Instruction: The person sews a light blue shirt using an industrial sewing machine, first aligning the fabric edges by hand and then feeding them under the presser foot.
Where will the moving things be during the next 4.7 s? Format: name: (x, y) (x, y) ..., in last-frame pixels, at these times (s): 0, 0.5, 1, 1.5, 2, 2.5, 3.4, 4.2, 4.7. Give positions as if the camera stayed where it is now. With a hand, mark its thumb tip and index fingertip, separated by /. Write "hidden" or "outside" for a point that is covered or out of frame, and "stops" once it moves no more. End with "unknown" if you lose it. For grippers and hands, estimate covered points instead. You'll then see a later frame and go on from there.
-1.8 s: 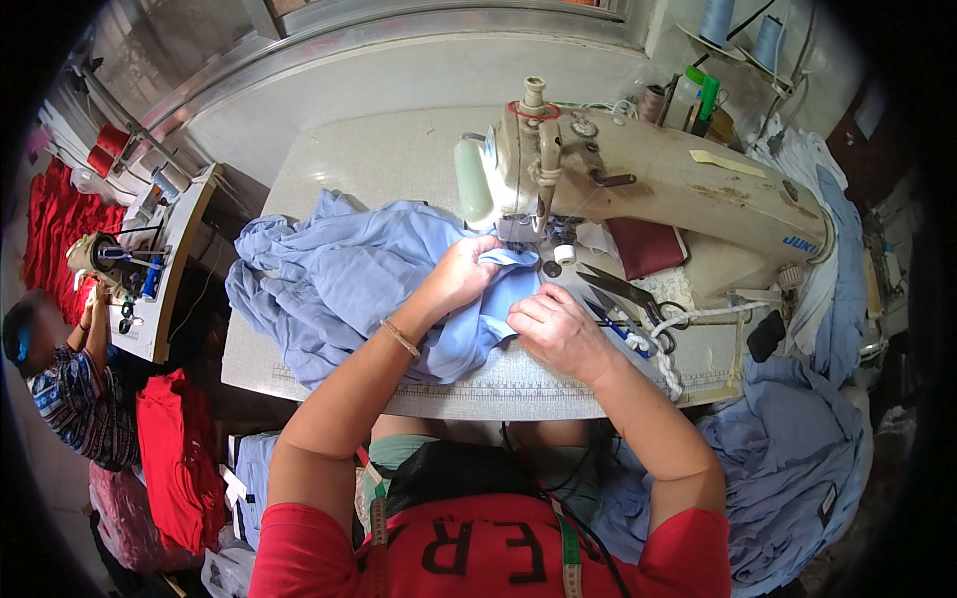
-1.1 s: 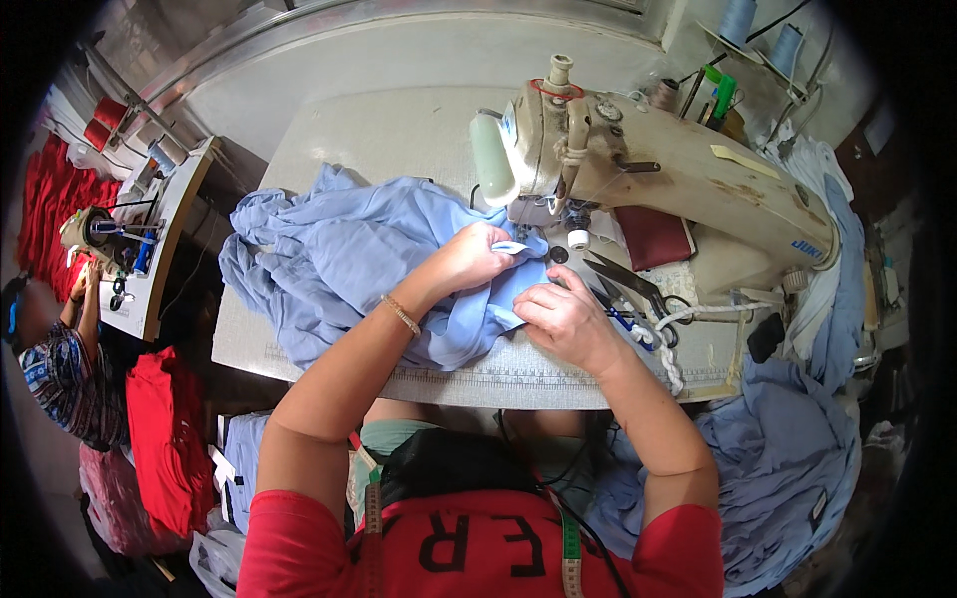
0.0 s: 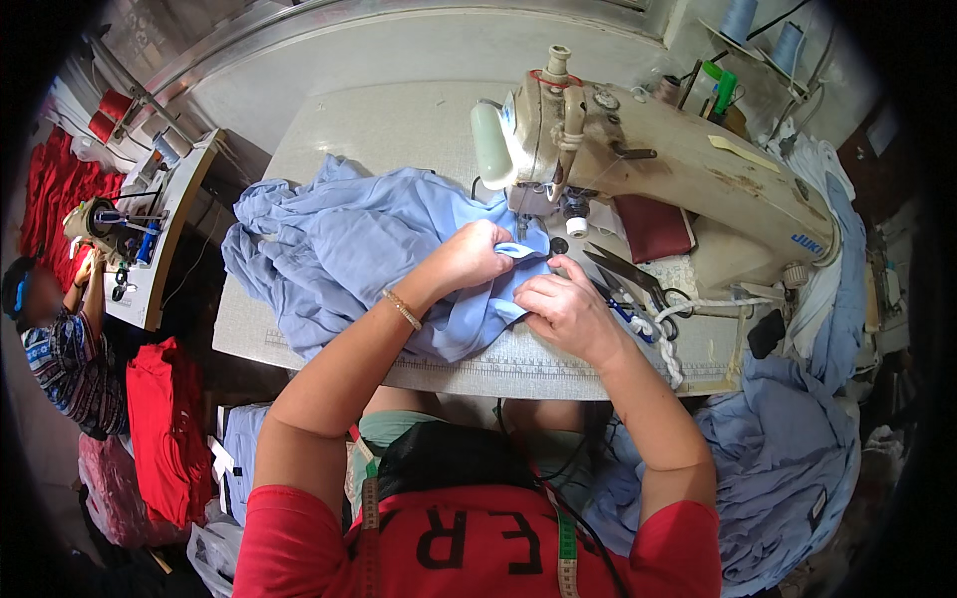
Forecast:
left hand: (509, 262)/(507, 261) (505, 265)/(512, 257) (504, 268)/(510, 256) (507, 266)/(511, 259) (507, 269)/(510, 262) (505, 302)/(507, 290) (515, 309)/(511, 278) (519, 312)/(515, 264) (518, 312)/(515, 264)
right hand: (532, 314)/(523, 304) (532, 313)/(523, 303) (532, 313)/(527, 306) (533, 312)/(527, 305) (534, 312)/(525, 303) (544, 312)/(531, 303) (547, 298)/(523, 275) stops

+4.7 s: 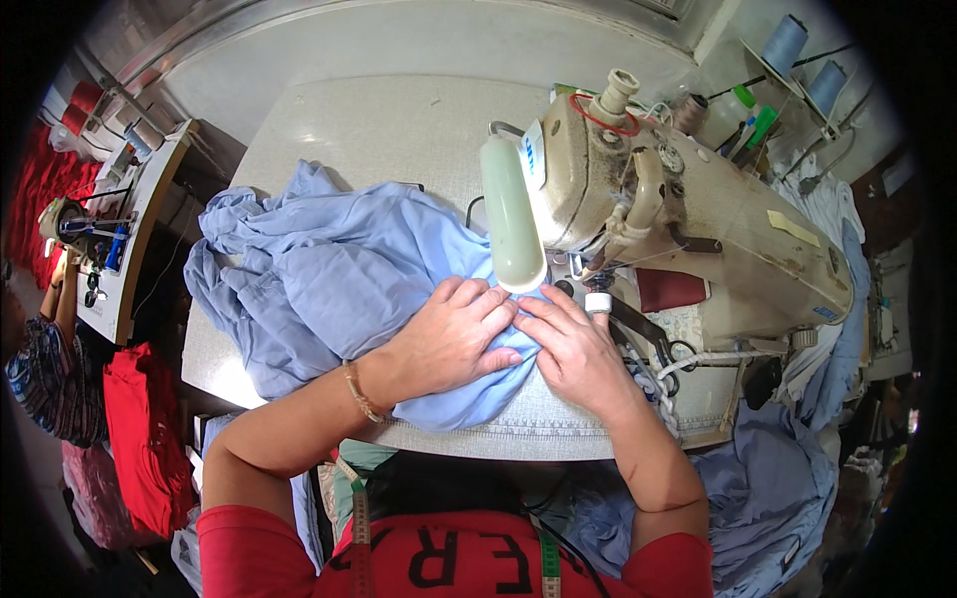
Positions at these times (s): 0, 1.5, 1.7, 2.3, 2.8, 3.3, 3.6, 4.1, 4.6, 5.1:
light blue shirt: (362, 284) (356, 282) (363, 284) (351, 300) (361, 298) (352, 311) (349, 309) (347, 308) (355, 304) (356, 308)
left hand: (512, 361)/(512, 306) (515, 348)/(509, 294) (472, 395)/(470, 349) (479, 377)/(456, 368) (329, 355)/(339, 309) (314, 345)/(316, 334) (479, 433)/(470, 386) (494, 386)/(495, 371) (497, 368)/(498, 357) (471, 336)/(475, 323)
right hand: (543, 345)/(520, 319) (548, 320)/(523, 296) (546, 324)/(523, 301) (514, 355)/(498, 313) (514, 390)/(503, 378) (507, 397)/(501, 388) (513, 396)/(510, 390) (515, 399)/(506, 394) (541, 365)/(538, 348) (525, 352)/(512, 330)

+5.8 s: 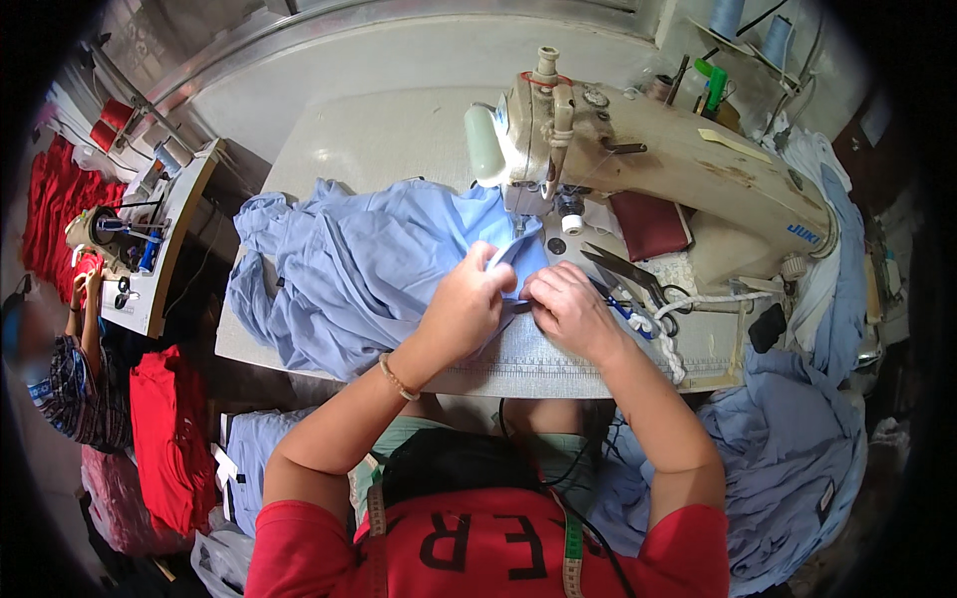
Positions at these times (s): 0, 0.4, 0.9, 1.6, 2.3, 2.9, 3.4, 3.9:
left hand: (503, 294)/(503, 281) (513, 300)/(497, 294) (511, 315)/(493, 284) (493, 279)/(500, 247) (492, 288)/(505, 239) (500, 298)/(489, 246) (499, 288)/(488, 279) (504, 289)/(496, 297)
right hand: (538, 304)/(533, 295) (536, 292)/(531, 275) (530, 297)/(526, 286) (529, 313)/(522, 304) (537, 317)/(522, 307) (533, 315)/(524, 303) (524, 317)/(523, 313) (530, 324)/(525, 319)

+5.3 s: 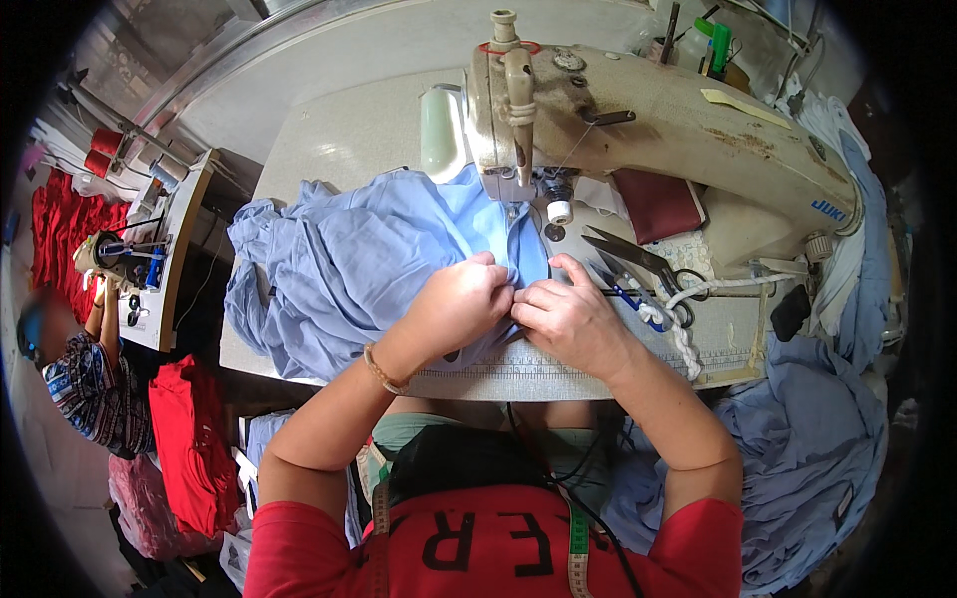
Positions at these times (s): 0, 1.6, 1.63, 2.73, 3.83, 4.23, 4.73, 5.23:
left hand: (508, 291)/(493, 291) (517, 316)/(511, 273) (516, 317)/(510, 274) (512, 315)/(508, 283) (512, 314)/(506, 282) (513, 314)/(507, 281) (515, 311)/(511, 265) (518, 310)/(508, 269)
right hand: (530, 321)/(525, 318) (547, 299)/(523, 281) (547, 299)/(523, 281) (548, 295)/(527, 279) (551, 284)/(545, 277) (543, 279)/(540, 270) (544, 282)/(523, 262) (539, 280)/(525, 261)

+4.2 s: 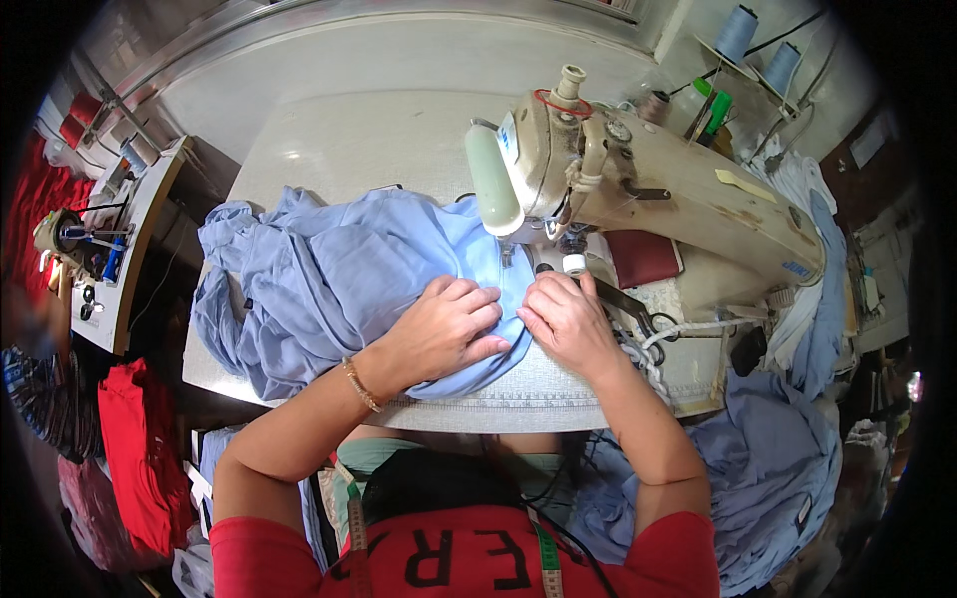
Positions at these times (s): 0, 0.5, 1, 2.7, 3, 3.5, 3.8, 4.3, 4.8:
light blue shirt: (356, 287) (354, 287) (355, 284) (358, 271) (365, 279) (357, 278) (361, 284) (363, 297) (365, 305)
left hand: (501, 349)/(496, 316) (503, 346)/(501, 300) (506, 345)/(496, 304) (499, 320)/(497, 281) (449, 377)/(450, 359) (468, 283)/(457, 289) (436, 382)/(453, 330) (446, 402)/(430, 367) (494, 408)/(494, 364)
right hand: (528, 315)/(527, 306) (528, 318)/(510, 297) (524, 316)/(512, 296) (527, 298)/(512, 281) (530, 315)/(513, 307) (511, 322)/(500, 291) (516, 342)/(514, 333) (523, 351)/(517, 345) (531, 353)/(523, 345)

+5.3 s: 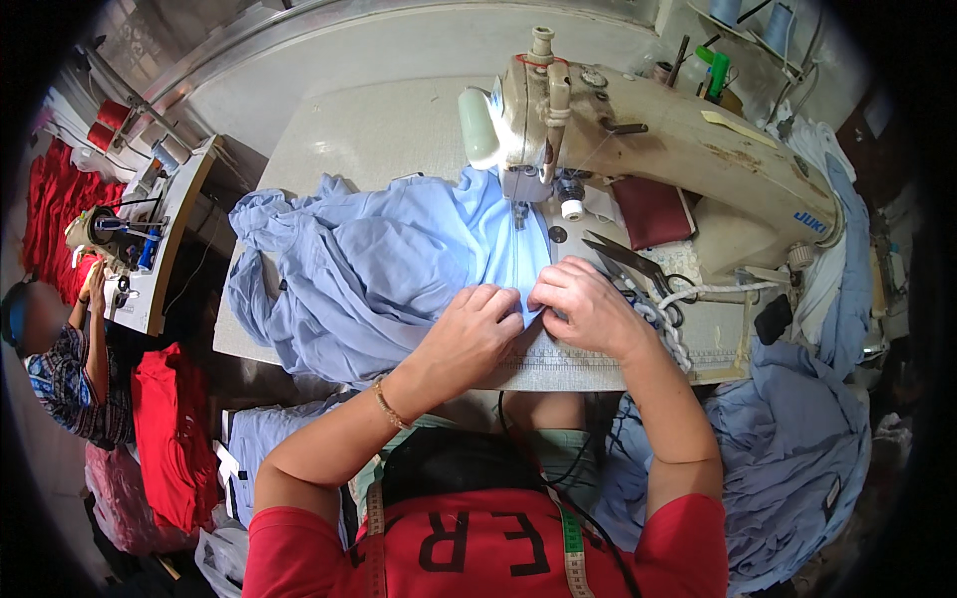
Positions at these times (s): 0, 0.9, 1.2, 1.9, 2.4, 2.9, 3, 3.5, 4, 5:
light blue shirt: (381, 271) (378, 252) (379, 247) (377, 249) (378, 255) (378, 257) (377, 256) (380, 258) (378, 271) (377, 270)
left hand: (506, 340)/(516, 323) (515, 279)/(513, 255) (518, 272)/(518, 245) (517, 276)/(519, 253) (508, 283)/(508, 279) (502, 302)/(492, 298) (501, 315)/(492, 308) (464, 343)/(466, 328) (478, 315)/(448, 326) (508, 323)/(486, 319)
right hand: (550, 313)/(543, 305) (530, 261)/(523, 236) (535, 255)/(533, 233) (534, 282)/(535, 278) (540, 294)/(539, 298) (478, 397)/(476, 394) (500, 388)/(496, 372) (534, 333)/(520, 319) (524, 309)/(512, 275) (529, 316)/(513, 291)

